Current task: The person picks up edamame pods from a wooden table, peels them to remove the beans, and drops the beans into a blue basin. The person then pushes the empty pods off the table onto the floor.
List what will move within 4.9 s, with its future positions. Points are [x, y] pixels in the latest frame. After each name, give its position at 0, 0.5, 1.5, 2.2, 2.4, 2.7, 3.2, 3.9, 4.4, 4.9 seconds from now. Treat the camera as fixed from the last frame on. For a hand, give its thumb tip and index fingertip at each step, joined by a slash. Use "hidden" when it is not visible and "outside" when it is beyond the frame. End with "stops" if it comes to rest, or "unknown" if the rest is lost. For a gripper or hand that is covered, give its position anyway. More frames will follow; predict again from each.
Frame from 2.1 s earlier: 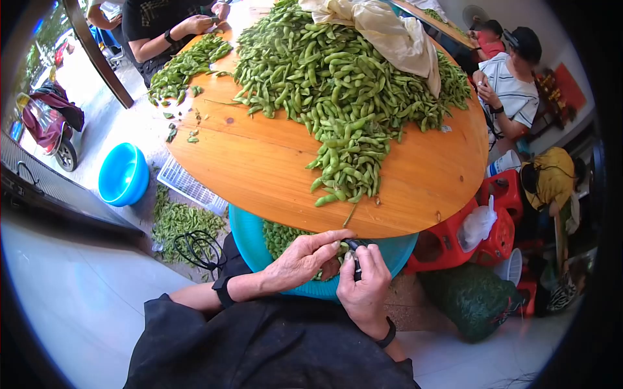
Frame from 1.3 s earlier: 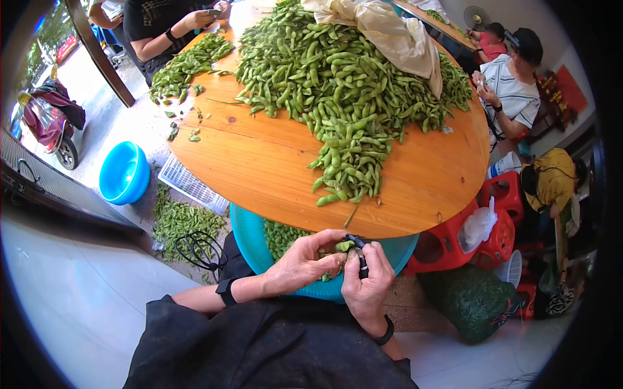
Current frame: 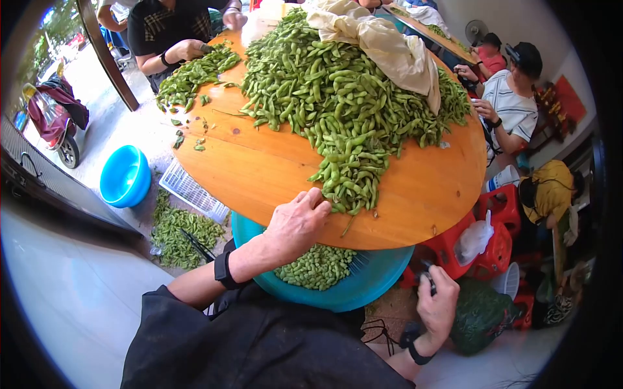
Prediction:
small black peeling tool: [428, 276] [354, 248] [354, 259] [359, 258] [360, 259] [372, 264] [425, 291] [360, 261] [354, 262] [440, 285]
green edamame pod: [325, 202] [343, 245] [339, 259] [341, 261] [343, 262] [353, 264] [401, 297] hidden hidden hidden
left hand: [322, 216]/[329, 202] [337, 250]/[336, 250] [334, 257]/[339, 260] [329, 249]/[345, 255] [329, 245]/[344, 254] [332, 248]/[337, 262] [332, 253]/[347, 253] [338, 269]/[340, 266] [332, 267]/[335, 268] [328, 234]/[335, 221]
right hand: [425, 279]/[427, 274] [348, 256]/[344, 255] [346, 269]/[346, 270] [354, 262]/[353, 269] [354, 263]/[353, 269] [362, 268]/[366, 269] [421, 293]/[427, 289] [345, 270]/[351, 256] [347, 265]/[356, 266] [433, 282]/[442, 274]

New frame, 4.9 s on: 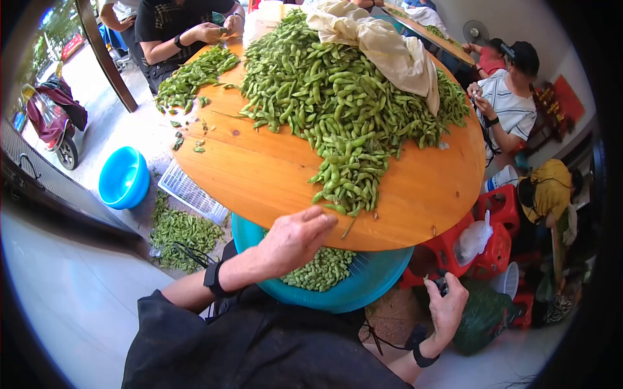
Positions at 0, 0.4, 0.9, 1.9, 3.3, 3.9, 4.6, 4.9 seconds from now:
small black peeling tool: [440, 285] [408, 260] [356, 258] [354, 263] [354, 250] [354, 263] [351, 270] [344, 270]
green edamame pod: hidden [329, 196] [345, 256] [342, 263] hidden hidden hidden hidden
sprig of edamame pods: hidden hidden hidden hidden [350, 237] [345, 246] [339, 251] [343, 252]
left hand: [328, 235]/[336, 222] [328, 217]/[338, 207] [338, 259]/[336, 261] [328, 273]/[337, 262] [343, 251]/[339, 249] [343, 259]/[347, 246] [338, 269]/[328, 270] [331, 271]/[334, 266]
right hand: [432, 282]/[442, 275] [405, 264]/[405, 255] [351, 265]/[347, 258] [352, 276]/[353, 269] [354, 254]/[349, 254] [341, 265]/[337, 263] [339, 275]/[341, 271] [340, 273]/[342, 270]

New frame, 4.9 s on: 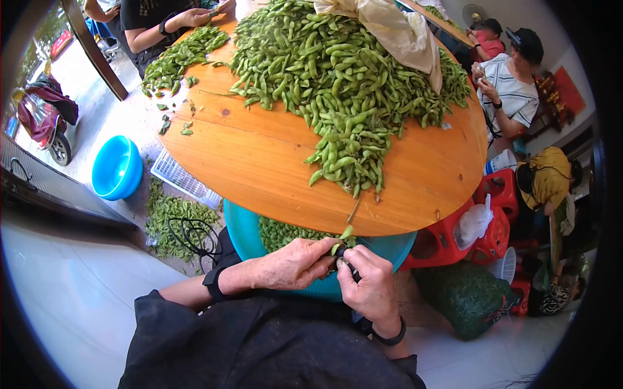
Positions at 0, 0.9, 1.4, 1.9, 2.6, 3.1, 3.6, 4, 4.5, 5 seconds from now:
small black peeling tool: [347, 259] [344, 259] [342, 256] [349, 258] [371, 270] [370, 260] [360, 273] [356, 263] [351, 266] [354, 260]
sprig of edamame pods: [345, 239] [339, 245] [335, 240] [338, 242] [349, 269] [353, 259] [344, 234] [344, 236] [346, 242] [339, 239]
left hand: [332, 259]/[335, 254] [327, 250]/[341, 250] [320, 252]/[342, 249] [321, 254]/[347, 245] [326, 265]/[331, 248] [335, 269]/[341, 253] [340, 247]/[347, 248] [345, 250]/[347, 246] [340, 253]/[346, 249] [341, 265]/[341, 253]
right hand: [342, 262]/[344, 258] [341, 263]/[341, 261] [339, 259]/[340, 254] [343, 262]/[347, 258] [363, 274]/[366, 270] [361, 267]/[360, 265] [353, 281]/[353, 281] [349, 265]/[348, 274] [350, 267]/[347, 271] [344, 265]/[346, 266]

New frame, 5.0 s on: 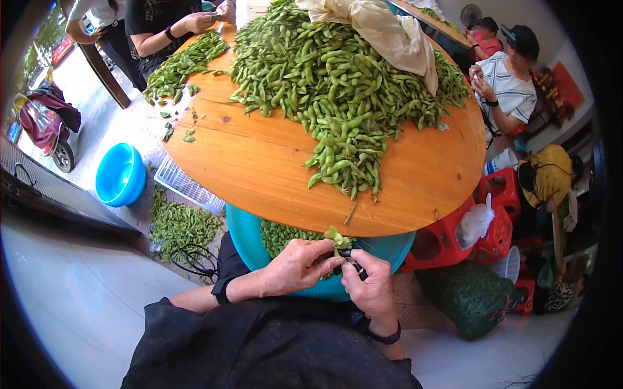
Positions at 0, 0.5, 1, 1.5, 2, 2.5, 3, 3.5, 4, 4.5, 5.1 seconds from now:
small black peeling tool: [352, 261] [353, 265] [355, 274] [370, 257] [354, 261] [354, 256] [359, 254] [363, 258] [362, 256] [354, 265] [359, 257]
sprig of edamame pods: [338, 240] [338, 249] [334, 268] [330, 247] [332, 254] [349, 241] [353, 246] [357, 241] [354, 247] [348, 252] [344, 245]
left hand: [339, 265]/[339, 254] [329, 253]/[335, 242] [329, 261]/[335, 269] [327, 252]/[329, 247] [330, 256]/[331, 250] [331, 247]/[332, 248] [335, 248]/[339, 252] [337, 241]/[338, 246] [340, 252]/[339, 255] [330, 256]/[328, 252] [327, 258]/[321, 262]
right hand: [343, 265]/[345, 267] [350, 267]/[348, 268] [350, 278]/[342, 277] [365, 262]/[360, 258] [349, 266]/[349, 268] [350, 256]/[344, 250] [351, 256]/[346, 250] [350, 260]/[347, 256] [350, 258]/[348, 254] [341, 262]/[343, 258] [342, 259]/[348, 255]

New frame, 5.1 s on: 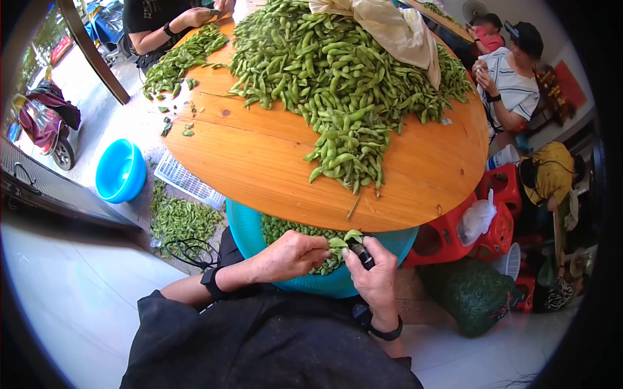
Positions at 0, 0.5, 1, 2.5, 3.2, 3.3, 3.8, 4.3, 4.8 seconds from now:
small black peeling tool: [361, 253] [363, 243] [360, 247] [367, 254] [367, 245] [362, 239] [365, 244] [365, 238] [373, 234]
sprig of edamame pods: [346, 240] [360, 245] [355, 244] [356, 252] [359, 244] [357, 243] [350, 245] [362, 240] [360, 239]
left hand: [328, 254]/[323, 258] [336, 269]/[329, 261] [340, 259]/[341, 258] [341, 267]/[328, 269] [341, 257]/[329, 272] [343, 255]/[330, 272] [341, 258]/[328, 257] [346, 254]/[339, 266] [344, 253]/[344, 260]
right hand: [344, 254]/[350, 251] [349, 249]/[355, 243] [348, 247]/[347, 242] [353, 258]/[354, 253] [352, 256]/[352, 236] [357, 250]/[351, 232] [346, 251]/[356, 227] [353, 247]/[354, 225] [360, 240]/[362, 220]

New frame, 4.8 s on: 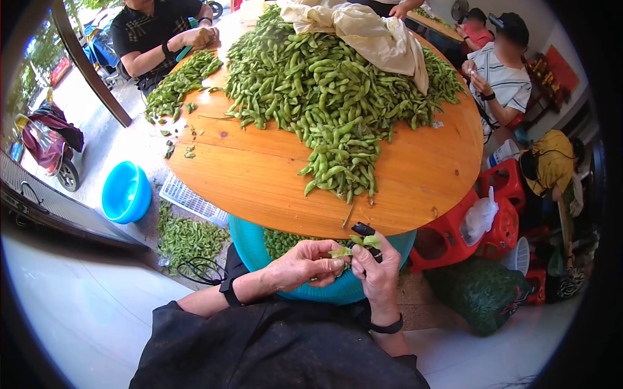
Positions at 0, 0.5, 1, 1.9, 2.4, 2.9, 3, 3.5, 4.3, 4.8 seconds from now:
small black peeling tool: [368, 240] [449, 266] [352, 240] [350, 248] [348, 257] [343, 253] [343, 252] [348, 245] [439, 265] [376, 232]
green edamame pod: [311, 188] [309, 185] [305, 187] [338, 245] [334, 248] [333, 249] [333, 246] [336, 237] hidden hidden
green edamame pod: hidden hidden hidden hidden hidden hidden hidden hidden [328, 173] [343, 199]
left hand: [340, 260]/[340, 267] [311, 204]/[309, 191] [299, 197]/[293, 190] [330, 253]/[324, 252] [340, 253]/[333, 246] [330, 246]/[345, 240] [329, 244]/[344, 236] [337, 242]/[351, 235] [328, 184]/[330, 174] [337, 203]/[336, 201]
right hand: [355, 247]/[357, 228] [442, 260]/[450, 257] [350, 244]/[344, 233] [345, 250]/[338, 250] [339, 260]/[340, 253] [338, 256]/[339, 251] [339, 255]/[341, 249] [345, 250]/[348, 244] [435, 266]/[439, 258] [372, 237]/[368, 225]

